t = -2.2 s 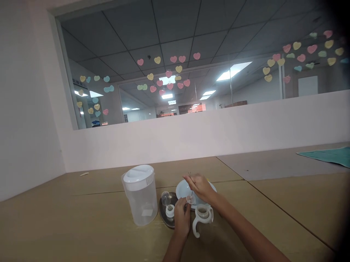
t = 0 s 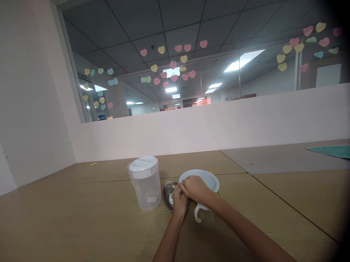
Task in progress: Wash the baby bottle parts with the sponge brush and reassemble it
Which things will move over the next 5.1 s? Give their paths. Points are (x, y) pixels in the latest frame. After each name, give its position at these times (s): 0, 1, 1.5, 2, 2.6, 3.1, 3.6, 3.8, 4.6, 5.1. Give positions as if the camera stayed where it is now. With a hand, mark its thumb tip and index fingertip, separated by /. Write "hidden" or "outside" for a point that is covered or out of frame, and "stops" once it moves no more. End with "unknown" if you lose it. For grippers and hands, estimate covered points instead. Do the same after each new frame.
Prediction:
thin wire straw brush: hidden (188, 183) (192, 183) (199, 161) (203, 180) (200, 183) (196, 188) stops
clear nipple with weighted straw: hidden (188, 187) (192, 187) (192, 192) (192, 192) (193, 189) (190, 183) (195, 183) (199, 161) (196, 176)
left hand: (186, 188)/(190, 191) (191, 189)/(194, 188) (193, 189)/(196, 190) (193, 192)/(196, 192) (194, 193)/(195, 192) (193, 192)/(196, 194) (184, 189)/(186, 185) (176, 190)/(179, 187) (174, 199)/(179, 190) (174, 192)/(177, 185)
right hand: (181, 183)/(187, 188) (186, 175)/(192, 182) (193, 166)/(202, 178) (212, 149)/(221, 163) (213, 173)/(217, 175) (199, 183)/(197, 182) (194, 185)/(191, 186) (201, 185)/(198, 187) (200, 161)/(199, 164) (201, 180)/(195, 174)

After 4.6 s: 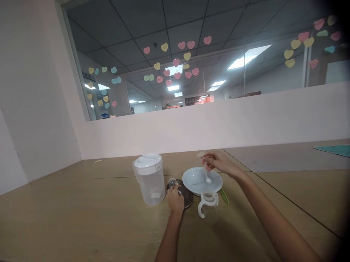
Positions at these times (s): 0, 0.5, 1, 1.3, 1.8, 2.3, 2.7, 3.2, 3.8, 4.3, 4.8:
clear nipple with weighted straw: (203, 158) (199, 172) (199, 180) (196, 180) (191, 180) (192, 179) (198, 158) (199, 173) (204, 174) (202, 180) (205, 185)
white screw collar ring: (179, 191) (180, 189) (186, 185) (192, 186) (194, 178) (195, 177) (201, 163) (202, 176) (205, 182) (204, 188) (207, 191)
left hand: (177, 194)/(182, 186) (177, 187)/(180, 181) (183, 187)/(187, 182) (187, 191)/(191, 186) (190, 188)/(197, 187) (193, 188)/(197, 191) (193, 191)/(190, 179) (211, 205)/(201, 186) (210, 204)/(201, 187) (209, 204)/(198, 183) (210, 204)/(200, 183)
right hand: (203, 158)/(203, 161) (205, 176)/(198, 170) (206, 195)/(196, 179) (193, 198)/(185, 188) (194, 185)/(189, 176) (195, 182)/(189, 174) (198, 165)/(201, 162) (199, 184)/(194, 173) (205, 190)/(202, 178) (200, 185)/(198, 183) (209, 183)/(202, 185)

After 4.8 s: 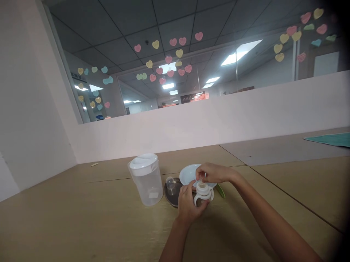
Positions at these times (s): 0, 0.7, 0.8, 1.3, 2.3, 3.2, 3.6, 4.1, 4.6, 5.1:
left hand: (207, 200)/(196, 181) (207, 200)/(196, 181) (207, 201)/(196, 181) (206, 200)/(195, 181) (207, 202)/(197, 183) (207, 201)/(196, 183) (193, 192)/(186, 179) (180, 190)/(175, 180) (182, 194)/(178, 185) (177, 185)/(174, 177)
right hand: (205, 180)/(198, 182) (206, 180)/(199, 184) (201, 181)/(204, 184) (202, 183)/(203, 179) stops

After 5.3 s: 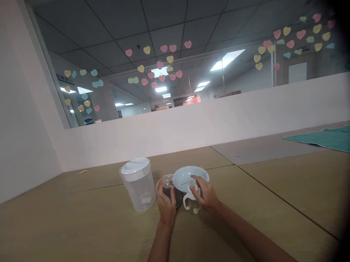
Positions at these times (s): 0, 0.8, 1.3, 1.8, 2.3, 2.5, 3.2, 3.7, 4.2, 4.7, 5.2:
clear dome bottle cap: (167, 182) (192, 185) (193, 185) (193, 186) (192, 185) (193, 185) (196, 184) (196, 178) (198, 178) (199, 182) hidden
left hand: (172, 188)/(162, 180) (192, 196)/(186, 182) (189, 195)/(187, 183) (190, 196)/(187, 184) (191, 197)/(188, 183) (197, 201)/(187, 183) (197, 200)/(188, 183) (200, 201)/(191, 185) (198, 201)/(190, 183) (197, 202)/(190, 183) (195, 201)/(191, 187)
right hand: (192, 188)/(191, 178) (194, 194)/(196, 180) (194, 193)/(196, 180) (195, 194)/(196, 181) (195, 194)/(196, 180) (194, 192)/(194, 179) (195, 186)/(195, 177) (197, 184)/(201, 174) (198, 178)/(198, 169) (198, 181)/(196, 181) (192, 190)/(191, 187)

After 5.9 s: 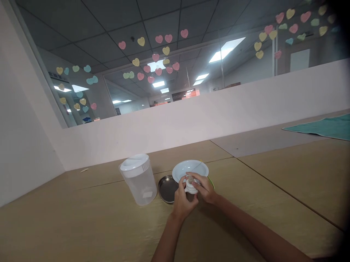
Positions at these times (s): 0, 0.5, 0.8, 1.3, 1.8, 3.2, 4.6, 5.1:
clear nipple with weighted straw: (191, 179) (191, 180) (191, 179) (191, 171) (207, 162) (207, 168) (201, 171) (201, 172)
white screw collar ring: (191, 185) (192, 185) (192, 184) (192, 177) (205, 163) (205, 168) (200, 171) (200, 173)
right hand: (193, 183)/(187, 174) (198, 177)/(196, 165) (198, 182)/(196, 167) (190, 180)/(192, 167) (203, 163)/(204, 158) (208, 172)/(200, 164) (198, 174)/(195, 167) (196, 174)/(199, 163)

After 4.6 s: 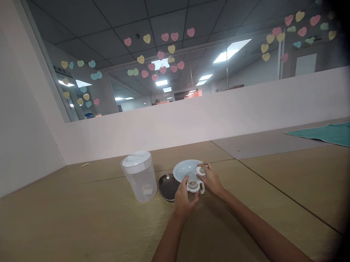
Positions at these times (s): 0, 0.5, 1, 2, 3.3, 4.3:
white screw collar ring: (201, 171) (200, 172) (201, 169) (201, 168) (207, 166) (210, 171)
left hand: (196, 193)/(189, 177) (196, 193)/(188, 177) (196, 193)/(189, 177) (195, 192)/(188, 177) (196, 192)/(189, 177) (154, 180)/(129, 184)

